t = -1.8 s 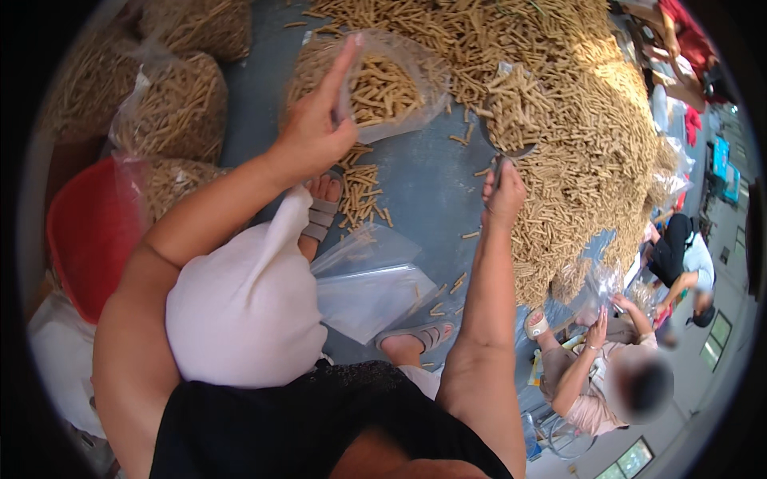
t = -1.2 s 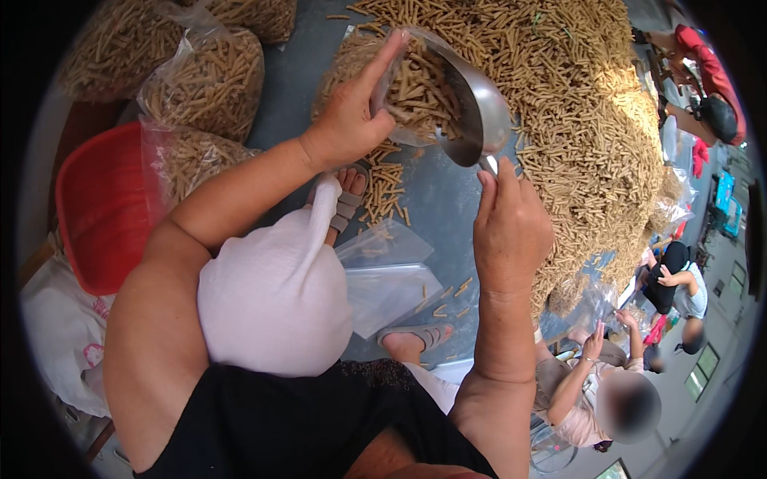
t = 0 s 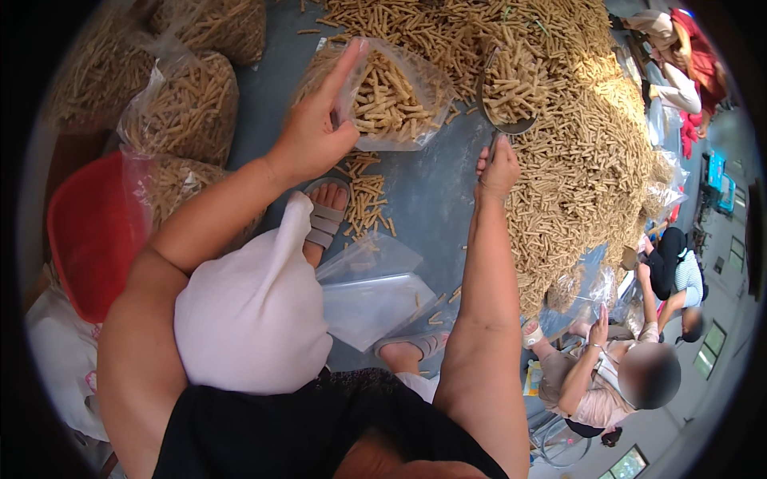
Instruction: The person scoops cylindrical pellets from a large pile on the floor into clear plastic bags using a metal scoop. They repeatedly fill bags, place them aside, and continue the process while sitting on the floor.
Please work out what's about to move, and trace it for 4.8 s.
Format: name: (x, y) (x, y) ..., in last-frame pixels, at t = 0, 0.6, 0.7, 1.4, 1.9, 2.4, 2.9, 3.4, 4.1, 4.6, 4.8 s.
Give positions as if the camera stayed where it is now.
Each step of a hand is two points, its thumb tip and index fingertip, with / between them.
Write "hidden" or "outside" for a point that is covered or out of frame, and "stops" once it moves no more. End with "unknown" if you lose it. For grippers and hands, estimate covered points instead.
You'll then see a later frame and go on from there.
metal scoop: (508, 96) (398, 91) (365, 79) (488, 150) (479, 180) (479, 180) (479, 180) (479, 180) (479, 180) (479, 180) (481, 173)
clear plastic bag of pellets: (386, 96) (327, 90) (331, 77) (343, 77) (362, 78) (293, 66) (249, 65) (268, 93) (255, 89) stops
empty clear plastic bag: (374, 256) (374, 256) (374, 256) (374, 256) (374, 256) (374, 256) (374, 256) (374, 256) (374, 256) (382, 308) (376, 307)
left hand: (346, 125)/(353, 45) (334, 105)/(346, 29) (314, 80)/(314, 14) (293, 71)/(288, 17) (310, 84)/(314, 26) (217, 55)/(222, 15) (168, 71)/(146, 36) (279, 73)/(293, 46) (369, 233)/(356, 215) (336, 304)/(332, 303) (331, 302)/(327, 301)
right hand: (504, 137)/(491, 140) (447, 132)/(468, 144) (409, 124)/(438, 126) (483, 194)/(486, 197) (404, 103)/(407, 123) (386, 43)/(376, 75) (249, 80)/(261, 95) (286, 184)/(283, 183) (385, 273)/(387, 268) (438, 224)/(464, 220) (447, 209)/(469, 208)

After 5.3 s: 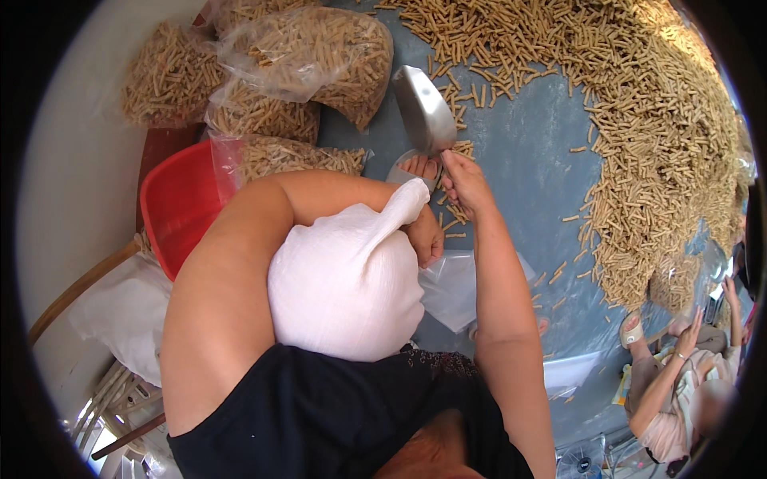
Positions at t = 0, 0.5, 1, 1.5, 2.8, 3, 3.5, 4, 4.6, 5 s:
metal scoop: (425, 110) (503, 145) (531, 158) (534, 201) (532, 230) (477, 205) (596, 192) (536, 336) (578, 309) (526, 313)
empty clear plastic bag: (446, 275) (456, 272) (461, 265) (470, 275) (450, 270) (445, 270) (446, 265) (445, 271) (436, 266) (437, 268)
left hand: (419, 270)/(417, 271) (413, 271)/(410, 272) (416, 283)/(412, 284) (396, 292)/(398, 291) (392, 285)/(395, 282) (395, 288)/(397, 287) (398, 279)/(393, 276) (410, 277)/(407, 276) stops
right hand: (446, 153)/(438, 162) (515, 193)/(500, 197) (528, 206)/(516, 207) (530, 240)/(520, 242) (539, 276)/(534, 275) (496, 245)/(493, 243) (582, 232)/(572, 230) (551, 350)/(560, 351) (591, 326)/(602, 326) (550, 332)/(560, 333)

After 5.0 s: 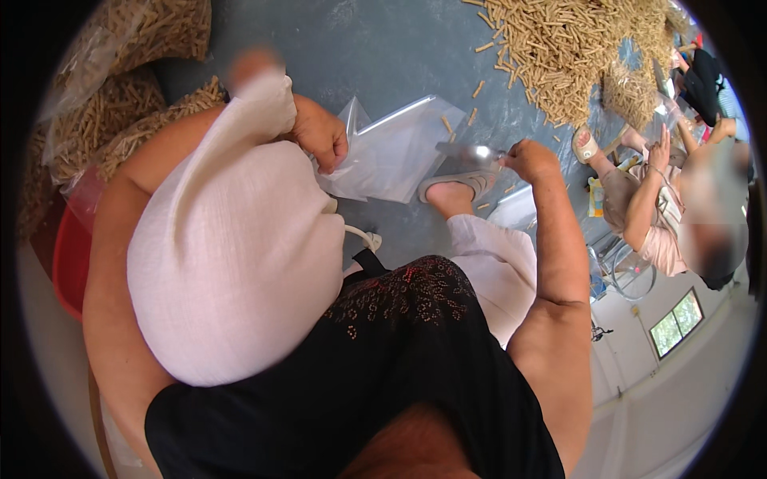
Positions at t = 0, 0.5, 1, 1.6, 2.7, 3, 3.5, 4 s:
metal scoop: (471, 153) (481, 127) (550, 143) (565, 198) (608, 138) (598, 123) (613, 129) (594, 82)
empty clear plastic bag: (350, 153) (344, 153) (337, 136) outside stops
stack of flat clear plastic bags: (401, 147) (401, 147) (401, 147) (401, 147) (463, 28) stops
left hand: (326, 175)/(322, 174) (319, 173)/(316, 173) (344, 112)/(339, 108) (405, 75)/(382, 44) (445, 77)/(446, 37) (441, 162)/(450, 128) outside unknown
right hand: (505, 162)/(514, 160) (512, 140)/(522, 136) (567, 170)/(574, 172) (571, 238)/(576, 231) (611, 182)/(614, 171) (604, 157)/(611, 150) (625, 174)/(636, 166) (612, 148)/(625, 136)

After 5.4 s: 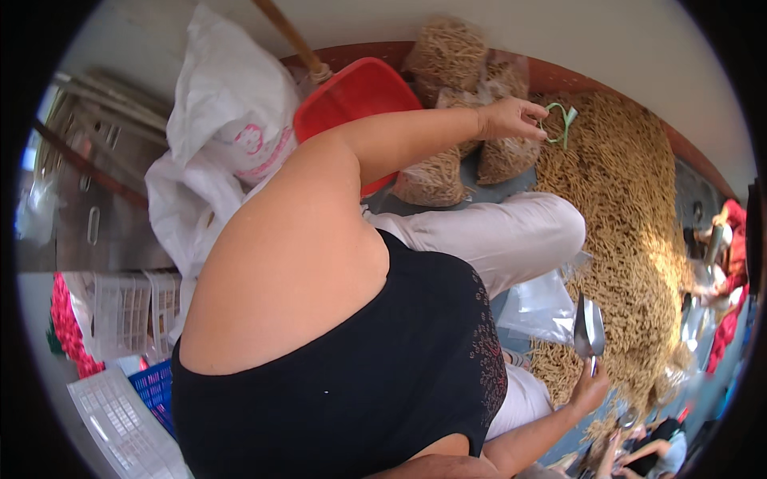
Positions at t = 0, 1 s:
metal scoop: (588, 328) (574, 340)
left hand: (544, 137)/(548, 119) (239, 196)/(233, 190)
right hand: (590, 362)/(596, 360) (571, 365)/(579, 368)

